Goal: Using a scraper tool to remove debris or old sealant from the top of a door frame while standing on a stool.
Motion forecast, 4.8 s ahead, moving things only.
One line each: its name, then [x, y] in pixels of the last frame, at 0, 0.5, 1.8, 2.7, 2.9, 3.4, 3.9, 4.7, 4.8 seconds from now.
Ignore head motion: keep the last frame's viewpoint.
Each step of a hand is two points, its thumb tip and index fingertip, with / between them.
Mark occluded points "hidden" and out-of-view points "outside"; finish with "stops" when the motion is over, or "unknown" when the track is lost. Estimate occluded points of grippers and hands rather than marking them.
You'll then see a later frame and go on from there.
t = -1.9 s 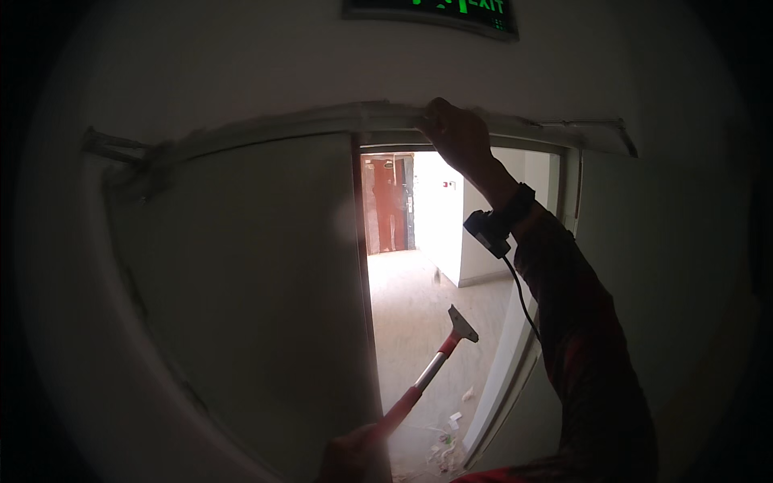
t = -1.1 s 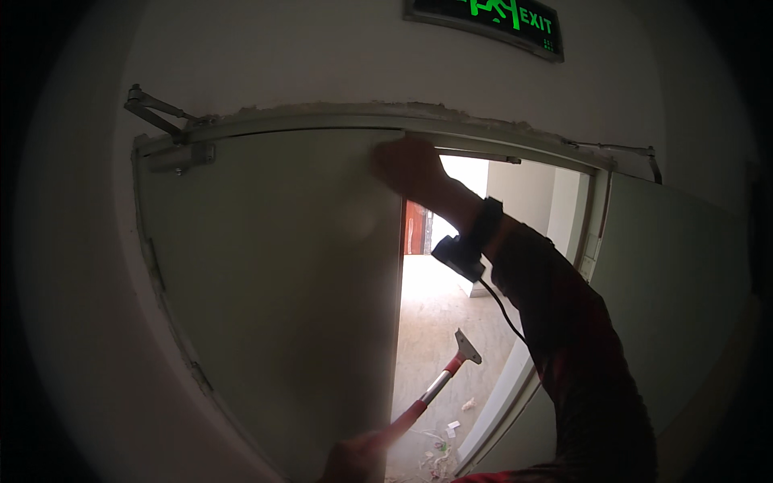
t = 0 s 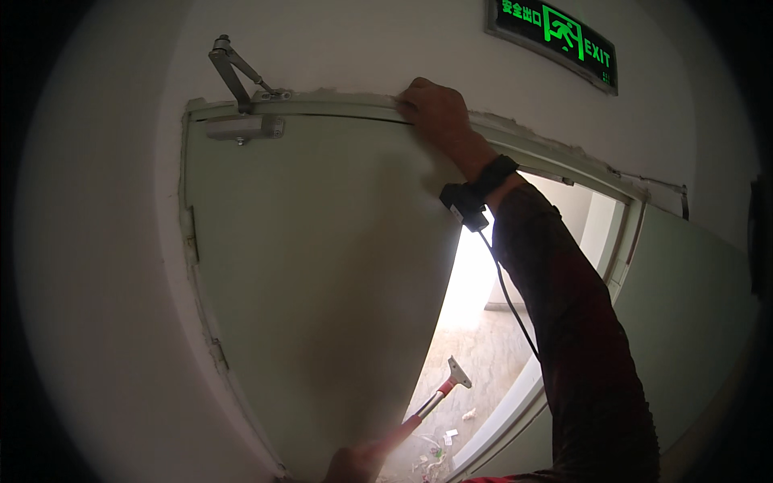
red-handled scraper: [414, 420] [409, 425] [392, 440] [398, 441] [399, 417] [424, 324] [404, 249] stops
left hand: [380, 454]/[382, 447] [376, 458]/[376, 452] [373, 462]/[373, 449] [353, 468]/[358, 453] [339, 452]/[346, 436] [313, 329]/[327, 324] [224, 96]/[221, 109] [219, 86]/[225, 92] [213, 84]/[218, 90]
right hand: [402, 104]/[404, 96] [397, 79]/[404, 78] [301, 90]/[302, 84] [362, 327]/[340, 296] [421, 401]/[385, 365] [456, 300]/[447, 293] [431, 252]/[427, 243] stops

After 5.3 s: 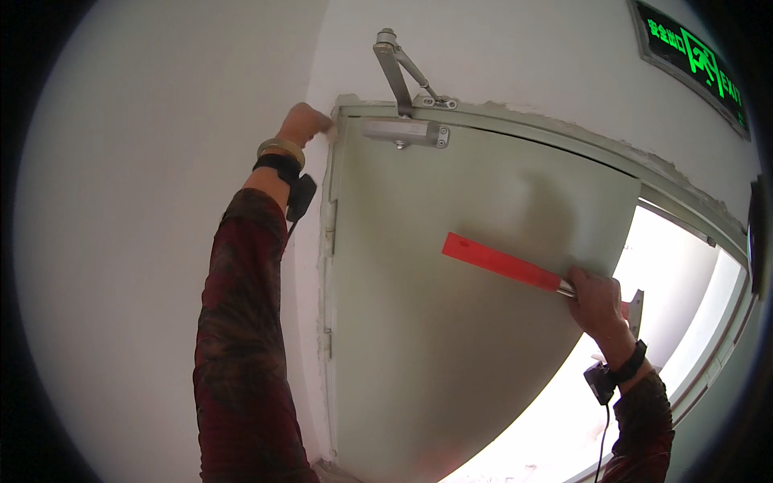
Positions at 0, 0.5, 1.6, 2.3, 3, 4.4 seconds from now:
red-handled scraper: [548, 281] [547, 283] [546, 280] [542, 279] [553, 278] [570, 269]
left hand: [331, 117]/[321, 121] [364, 98]/[363, 94] [388, 93]/[379, 102] [335, 74]/[331, 80] [394, 84]/[380, 106] [298, 304]/[298, 299]
right hand: [575, 287]/[574, 280] [575, 290]/[575, 281] [574, 287]/[574, 278] [573, 288]/[572, 278] [578, 284]/[577, 275] [584, 280]/[583, 259]

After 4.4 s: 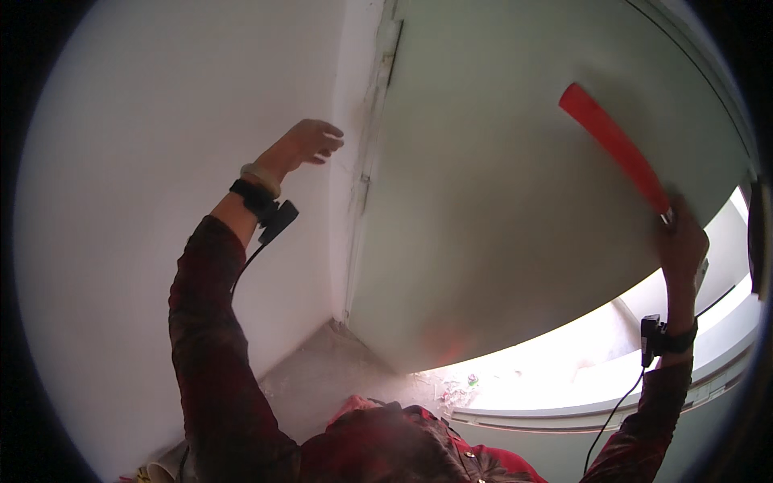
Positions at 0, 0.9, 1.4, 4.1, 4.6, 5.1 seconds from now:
red-handled scraper: [656, 197] [671, 159] hidden [519, 394] outside hidden
left hand: [342, 139]/[343, 134] [338, 141]/[325, 165] [319, 186]/[319, 186] [261, 361]/[263, 358] [329, 349]/[331, 349] [302, 383]/[304, 383]
right hand: [665, 217]/[671, 194] [677, 180]/[688, 154] unknown

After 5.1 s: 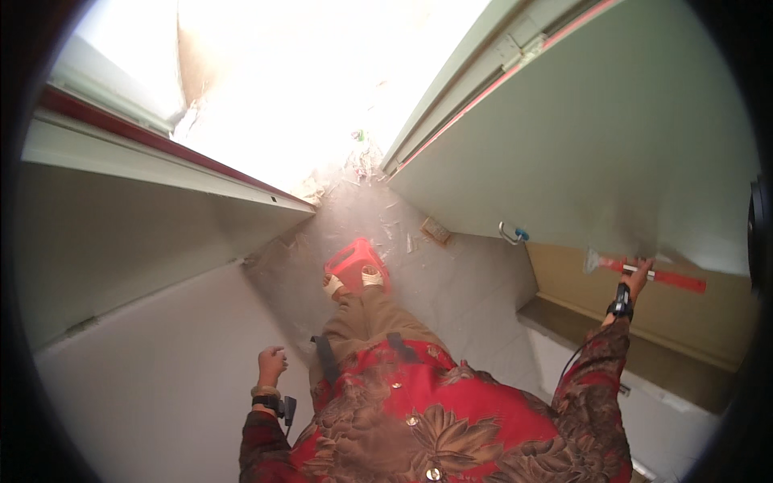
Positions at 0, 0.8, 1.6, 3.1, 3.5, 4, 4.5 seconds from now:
red-handled scraper: [649, 274] [660, 289] [530, 265] [528, 235] [513, 211] [494, 192] [478, 191]
left hand: [279, 350]/[281, 344] [466, 119]/[464, 105] [428, 143]/[425, 144] [377, 293]/[377, 287] [385, 254]/[379, 252] [395, 261]/[387, 260] [327, 340]/[326, 344]
right hand: [653, 258]/[647, 254] [672, 268]/[667, 262] [522, 267]/[525, 265] [517, 244]/[521, 240] [512, 226]/[518, 214] [504, 200]/[507, 194] [485, 198]/[486, 189]

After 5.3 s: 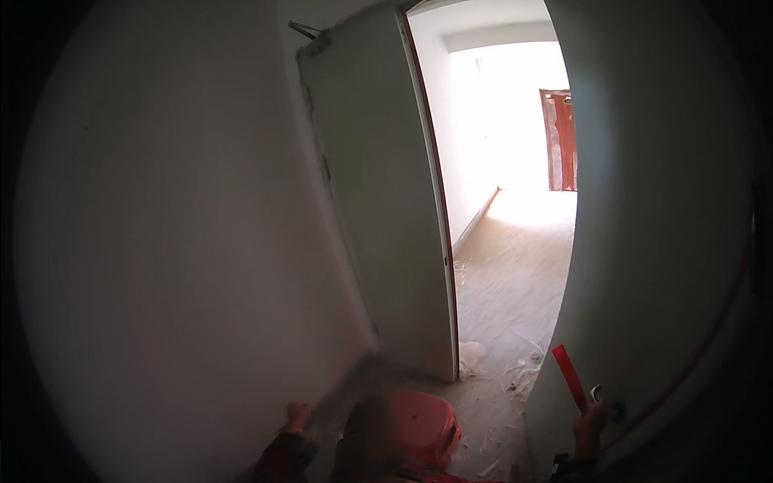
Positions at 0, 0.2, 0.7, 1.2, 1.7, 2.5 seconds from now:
red-handled scraper: [581, 401] [577, 405] [592, 420] [609, 427] [621, 430] [625, 412]
red plastic stool: [420, 427] [420, 427] [420, 427] [420, 427] [417, 429] [370, 440]
left hand: [309, 401]/[310, 408] [332, 400]/[329, 408] [356, 430]/[351, 436] [407, 430]/[407, 428] [412, 437]/[417, 432] [375, 445]/[372, 445]
right hand: [585, 406]/[589, 399] [581, 415]/[586, 407] [598, 430]/[601, 425] [607, 435]/[614, 423] [617, 438]/[625, 425] [626, 426]/[631, 416]

